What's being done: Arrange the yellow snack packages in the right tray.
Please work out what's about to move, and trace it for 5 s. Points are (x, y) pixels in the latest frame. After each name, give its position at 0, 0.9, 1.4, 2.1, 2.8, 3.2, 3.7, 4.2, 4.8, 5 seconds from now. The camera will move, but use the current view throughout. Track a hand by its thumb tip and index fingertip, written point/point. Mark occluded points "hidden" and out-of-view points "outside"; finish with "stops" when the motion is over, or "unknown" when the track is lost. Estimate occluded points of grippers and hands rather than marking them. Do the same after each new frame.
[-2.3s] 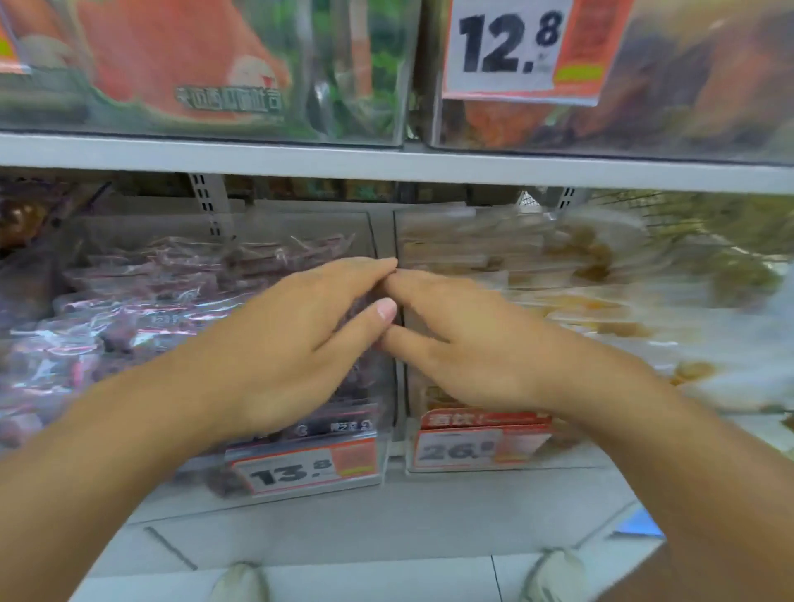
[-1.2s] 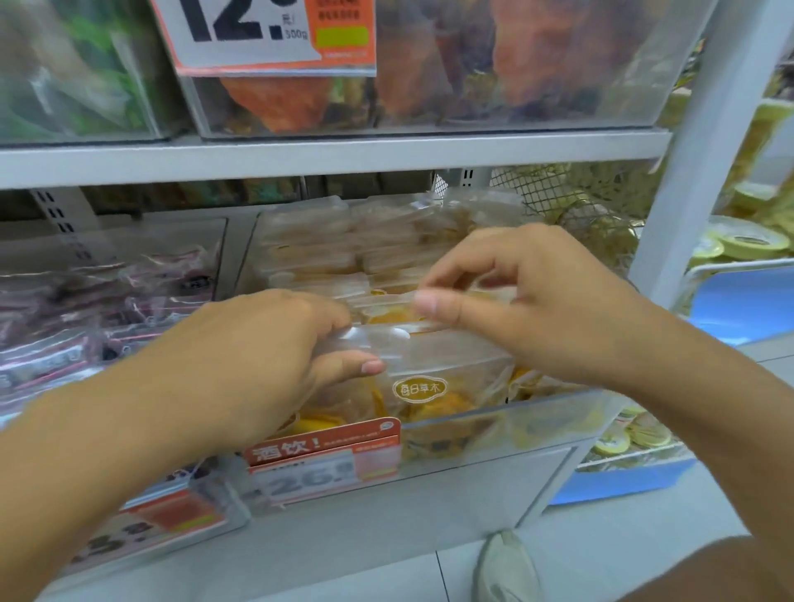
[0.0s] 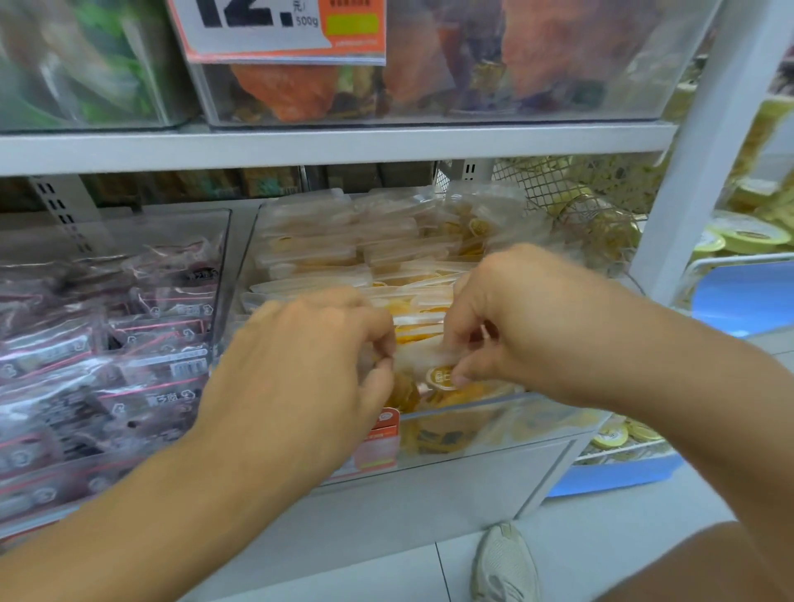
yellow dried mango packet: (418, 333) (409, 297) (332, 269) (312, 332) hidden hidden (313, 318) (313, 318) hidden hidden
clear yellow snack packet with oval logo: (440, 391) (440, 391) (440, 391) (440, 391) (440, 391) (440, 391) hidden hidden (455, 383) (447, 389)
clear snack packet with orange label: hidden (560, 367) (560, 367) (560, 367) (560, 367) (560, 367) (562, 358) (596, 369) (584, 349) (584, 349)
left hand: (386, 360)/(386, 357) (333, 422)/(346, 264) (313, 355)/(298, 326) (355, 335)/(362, 236) (407, 354)/(397, 274) (413, 343)/(431, 308) (533, 411)/(499, 418) (553, 352)/(559, 337) (464, 323)/(461, 327) (466, 330)/(436, 319)
right hand: (433, 392)/(465, 372) (429, 243)/(443, 256) (408, 180)/(403, 209) (358, 314)/(376, 297) (595, 370)/(551, 294) (555, 354)/(534, 321) (583, 353)/(575, 345) (624, 321)/(635, 330) (549, 337)/(559, 328) (488, 310)/(482, 301)

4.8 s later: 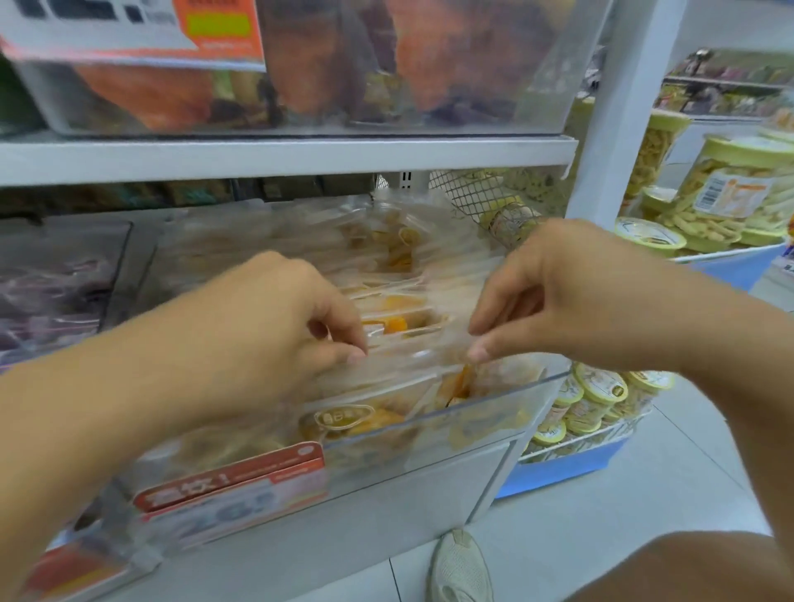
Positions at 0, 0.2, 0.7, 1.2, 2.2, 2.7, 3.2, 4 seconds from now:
left hand: (375, 344)/(374, 348) (378, 352)/(349, 340) (362, 345)/(322, 326) (349, 341)/(335, 348) (355, 335)/(341, 307) (363, 333)/(341, 303) (321, 306)/(356, 304) (336, 294)/(327, 308)
right hand: (462, 354)/(471, 344) (404, 328)/(399, 319) (382, 323)/(406, 323) (426, 338)/(404, 325) (415, 313)/(406, 282) (377, 301)/(364, 275) (353, 293)/(341, 291) (392, 296)/(375, 290)

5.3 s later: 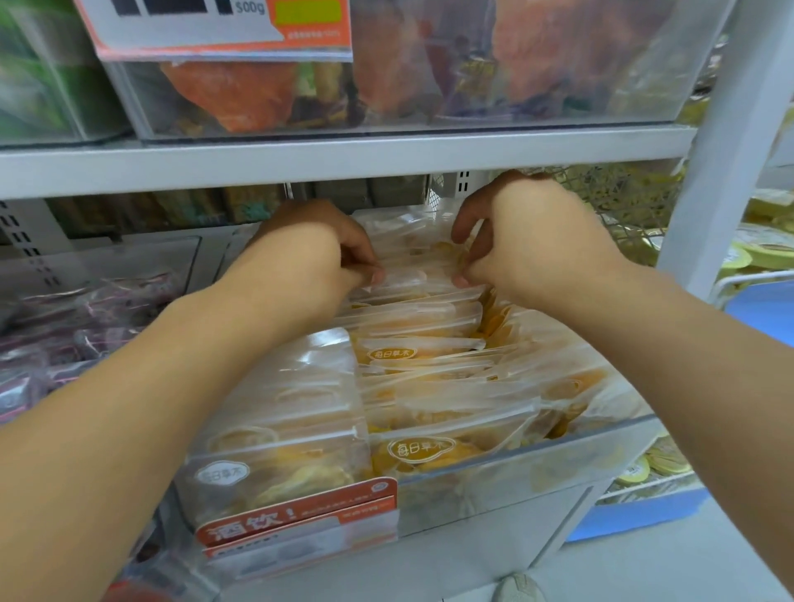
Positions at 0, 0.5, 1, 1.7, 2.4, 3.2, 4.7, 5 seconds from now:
left hand: (381, 275)/(381, 275) (385, 290)/(388, 287) (398, 280)/(387, 272) (378, 297)/(363, 284) (388, 303)/(378, 280) (390, 265)/(393, 268) (405, 284)/(389, 293) (387, 274)/(388, 256)
right hand: (451, 281)/(456, 243) (472, 266)/(447, 275) (435, 265)/(423, 262) (451, 302)/(441, 294) (435, 306)/(435, 286) (405, 283)/(409, 263) (461, 274)/(449, 260) (460, 279)/(447, 271)

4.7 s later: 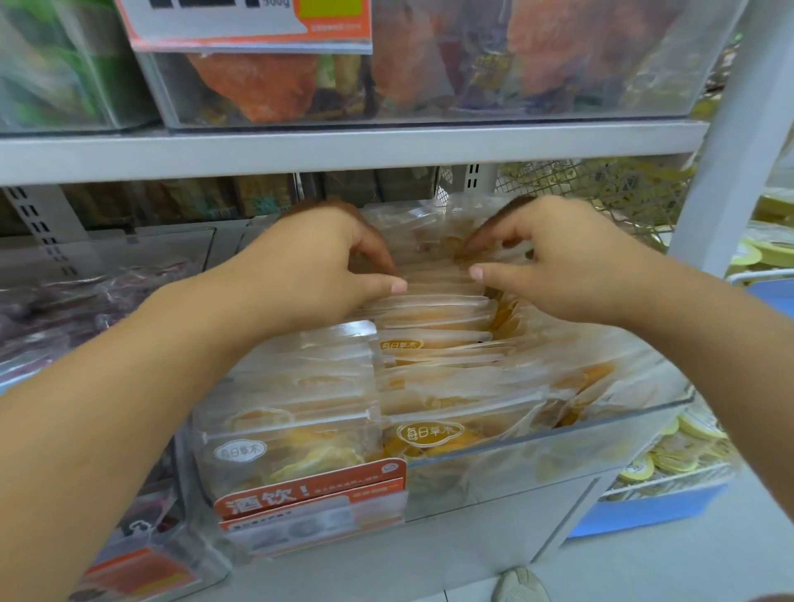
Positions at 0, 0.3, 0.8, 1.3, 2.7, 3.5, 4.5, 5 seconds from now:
clear packet of yellow dried fruit: hidden hidden hidden hidden (534, 237) (524, 220) (528, 232) (523, 231)
left hand: (416, 274)/(400, 283) (398, 265)/(399, 248) (423, 265)/(426, 244) (435, 274)/(444, 254) (493, 227)/(504, 226) (455, 219)/(472, 220) (507, 198)/(486, 228) (490, 200)/(483, 229)
right hand: (471, 265)/(459, 252) (469, 271)/(456, 263) (451, 277)/(450, 255) (441, 280)/(452, 269) (526, 241)/(526, 193) (536, 230)/(531, 231) (520, 242)/(513, 241) (516, 236)/(544, 222)

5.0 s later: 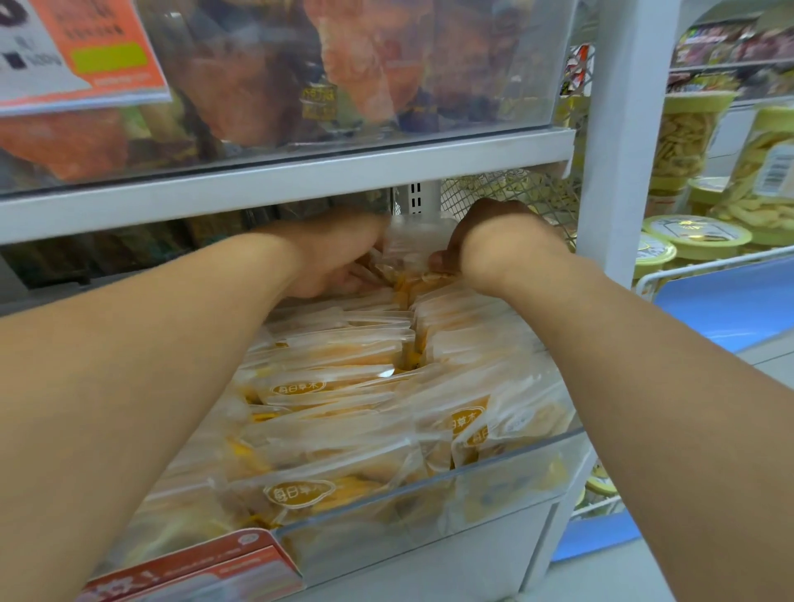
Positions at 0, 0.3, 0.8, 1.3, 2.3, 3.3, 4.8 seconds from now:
clear packet of yellow dried fruit: (416, 254) (422, 249) (390, 257) (390, 257) (413, 256) (422, 257) (420, 260)
left hand: (402, 222)/(404, 252) (420, 257)/(419, 270) (423, 276)/(403, 258) (374, 314)/(354, 271) (386, 277)/(393, 276) (415, 232)/(422, 231) (415, 268)/(423, 257)
right hand: (437, 255)/(468, 237) (432, 259)/(461, 249) (422, 269)/(436, 224) (395, 280)/(388, 229) (455, 260)/(450, 244) (464, 244)/(470, 235) (442, 254)/(440, 237)

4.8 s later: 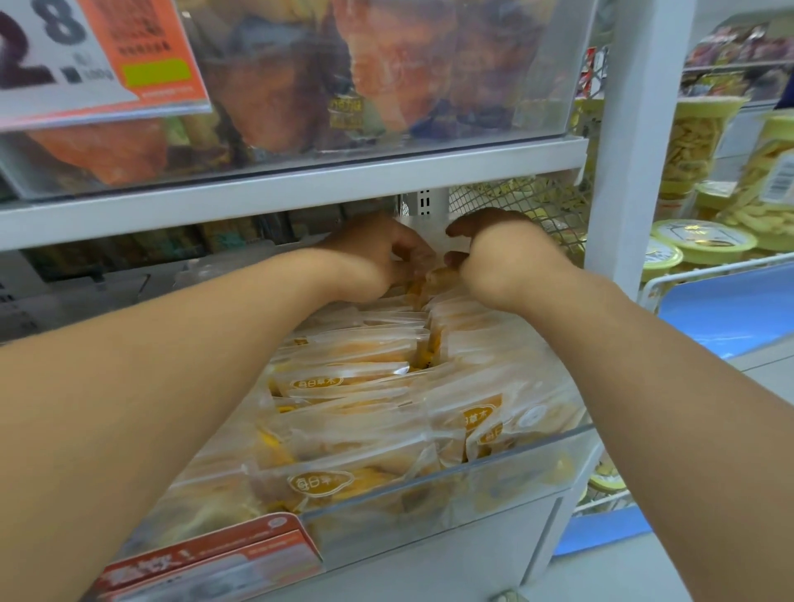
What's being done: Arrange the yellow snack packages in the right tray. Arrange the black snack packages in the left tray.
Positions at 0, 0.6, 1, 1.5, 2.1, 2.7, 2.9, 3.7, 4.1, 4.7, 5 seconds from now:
clear packet of yellow dried fruit: (432, 261) (413, 260) (401, 263) (387, 251) hidden hidden hidden hidden hidden hidden hidden
left hand: (427, 269)/(435, 258) (407, 300)/(396, 282) (390, 304)/(383, 297) (330, 287)/(318, 275) (284, 299)/(276, 277) (259, 300)/(277, 289) (253, 302)/(259, 295) (252, 305)/(256, 300) (249, 302)/(252, 297) (159, 469)/(160, 426) outside/(203, 544)
right hand: (454, 255)/(451, 239) (429, 279)/(427, 271) (416, 284)/(420, 264) (400, 286)/(392, 261) (395, 260)/(398, 240) (333, 278)/(327, 282) (341, 269)/(331, 275) (336, 294)/(322, 299) (353, 288)/(335, 298) (178, 557)/(243, 532) (334, 574)/(321, 516)

